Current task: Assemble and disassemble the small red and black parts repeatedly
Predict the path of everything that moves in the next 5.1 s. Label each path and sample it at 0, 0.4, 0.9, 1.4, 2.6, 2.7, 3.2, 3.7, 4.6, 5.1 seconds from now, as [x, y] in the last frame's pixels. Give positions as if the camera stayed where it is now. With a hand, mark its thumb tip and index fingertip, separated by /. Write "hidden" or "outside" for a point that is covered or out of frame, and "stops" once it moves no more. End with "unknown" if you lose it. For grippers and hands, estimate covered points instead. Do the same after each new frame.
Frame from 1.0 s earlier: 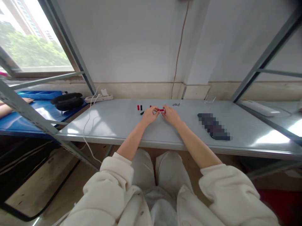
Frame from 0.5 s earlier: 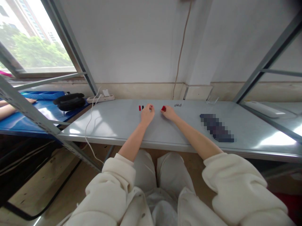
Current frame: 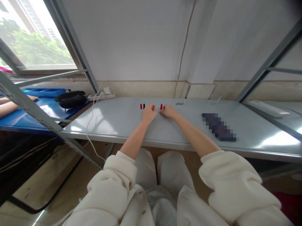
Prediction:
small red cylindrical part: [161, 107] [161, 107] [161, 107] [161, 107] [162, 104] [163, 107] [164, 107] [160, 104] [159, 112] [162, 110]
left hand: [154, 108]/[155, 107] [155, 107]/[155, 109] [155, 107]/[155, 109] [154, 106]/[155, 109] [157, 105]/[158, 107] [159, 105]/[157, 104] [163, 107]/[162, 107] [159, 104]/[158, 105] [163, 106]/[162, 109] [161, 107]/[161, 109]
right hand: [159, 111]/[162, 109] [171, 109]/[170, 111] [169, 111]/[169, 113] [169, 111]/[168, 113] [162, 110]/[160, 109] [166, 105]/[164, 106] [166, 103]/[167, 106] [172, 100]/[172, 103] [160, 111]/[161, 113] [160, 113]/[163, 114]

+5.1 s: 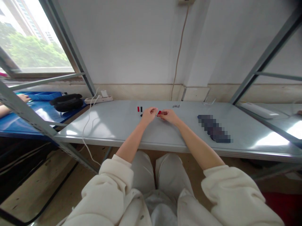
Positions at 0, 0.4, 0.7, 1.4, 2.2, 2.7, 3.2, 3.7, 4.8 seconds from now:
small red cylindrical part: [159, 113] [167, 106] stops
small red cylindrical part: hidden [151, 109] [151, 109] [151, 109] [156, 110] [159, 110] [161, 111] [154, 108] [158, 113]
left hand: [158, 109]/[158, 111] [160, 115]/[160, 117] [160, 115]/[160, 117] [160, 115]/[160, 114] [153, 111]/[151, 101] [156, 110]/[157, 109] [160, 109]/[160, 111] [153, 104]/[154, 109] [158, 106]/[157, 113]
right hand: [158, 115]/[160, 117] [165, 108]/[168, 110] [165, 109]/[167, 110] [166, 110]/[168, 110] [166, 109]/[171, 101] [164, 106]/[164, 111] [164, 107]/[166, 115] [162, 109]/[164, 111] [158, 114]/[159, 115]

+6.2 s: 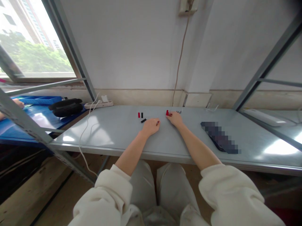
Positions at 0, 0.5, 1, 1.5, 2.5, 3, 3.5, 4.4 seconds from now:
small black cylindrical part: [143, 121] [143, 121] [143, 121] [154, 116] [162, 115] [159, 114] [160, 117] [153, 111]
left hand: [159, 123]/[159, 124] [151, 117]/[152, 115] [143, 121]/[141, 117] [151, 119]/[152, 118] [159, 116]/[158, 115] [157, 112]/[155, 114] [159, 114]/[157, 114] [155, 113]/[154, 113]
right hand: [167, 116]/[168, 116] [170, 117]/[171, 118] [169, 116]/[171, 117] [168, 112]/[170, 117] [165, 113]/[166, 118] [164, 114]/[163, 114] [161, 119]/[160, 117] [162, 121]/[161, 121]

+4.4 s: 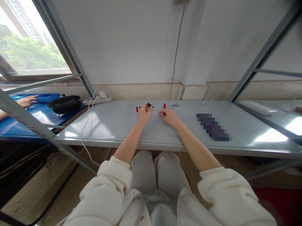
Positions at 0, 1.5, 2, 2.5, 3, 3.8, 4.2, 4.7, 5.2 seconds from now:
small black cylindrical part: [150, 105] [164, 109] stops
small black cylindrical part: [140, 108] [140, 108] [140, 108] [140, 108] hidden hidden [144, 115] [154, 111] [158, 110]
left hand: [152, 106]/[151, 106] [165, 112]/[164, 111] [165, 112]/[163, 111] [157, 111]/[154, 104] [145, 109]/[140, 103] [145, 108]/[144, 109] [144, 115]/[143, 113] [154, 115]/[154, 111] [157, 112]/[158, 110]
right hand: [159, 115]/[158, 114] [168, 112]/[169, 112] [168, 113]/[169, 113] [169, 114]/[172, 113] [163, 113]/[164, 116] [161, 115]/[162, 118] [160, 115]/[162, 118] [160, 111]/[162, 115] [161, 109]/[161, 112]

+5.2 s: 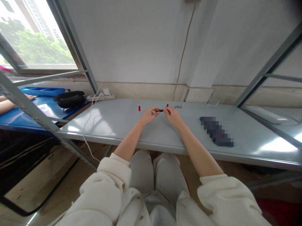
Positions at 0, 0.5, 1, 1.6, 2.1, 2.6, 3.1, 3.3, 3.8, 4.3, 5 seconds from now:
small black cylindrical part: [161, 110] [160, 108] [157, 109] [155, 106] [164, 113] [166, 113] stops
small red cylindrical part: [140, 108] [140, 108] [140, 108] [140, 108] [140, 108] [140, 108] [140, 108] [140, 108] [144, 108] [149, 108] [156, 109]
left hand: [160, 113]/[161, 111] [158, 106]/[157, 113] [155, 104]/[154, 114] [158, 107]/[157, 107] [167, 117]/[167, 116] [168, 116]/[166, 116] [169, 114]/[165, 114] [164, 114]/[161, 110] [143, 107]/[141, 100] [147, 106]/[149, 109] [155, 105]/[157, 110]
right hand: [164, 109]/[164, 113] [164, 108]/[164, 112] [161, 111]/[160, 110] [163, 117]/[162, 117] [174, 117]/[173, 116] [171, 116]/[172, 116] [171, 116]/[173, 116] [171, 116]/[173, 116] [171, 117]/[175, 116] [166, 111]/[168, 114] [161, 112]/[161, 112]

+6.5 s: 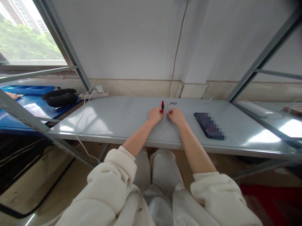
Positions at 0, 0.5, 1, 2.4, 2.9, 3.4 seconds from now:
small red cylindrical part: [161, 111] [161, 111] [163, 110] [160, 106] [160, 106] [162, 102]
left hand: [163, 113]/[162, 112] [164, 113]/[162, 113] [164, 113]/[164, 108] [157, 104]/[158, 104] [157, 103]/[157, 103] [162, 105]/[162, 100]
right hand: [167, 114]/[169, 114] [167, 114]/[169, 114] [167, 115]/[169, 114] [164, 114]/[163, 114] [161, 115]/[161, 115] [163, 112]/[164, 112]

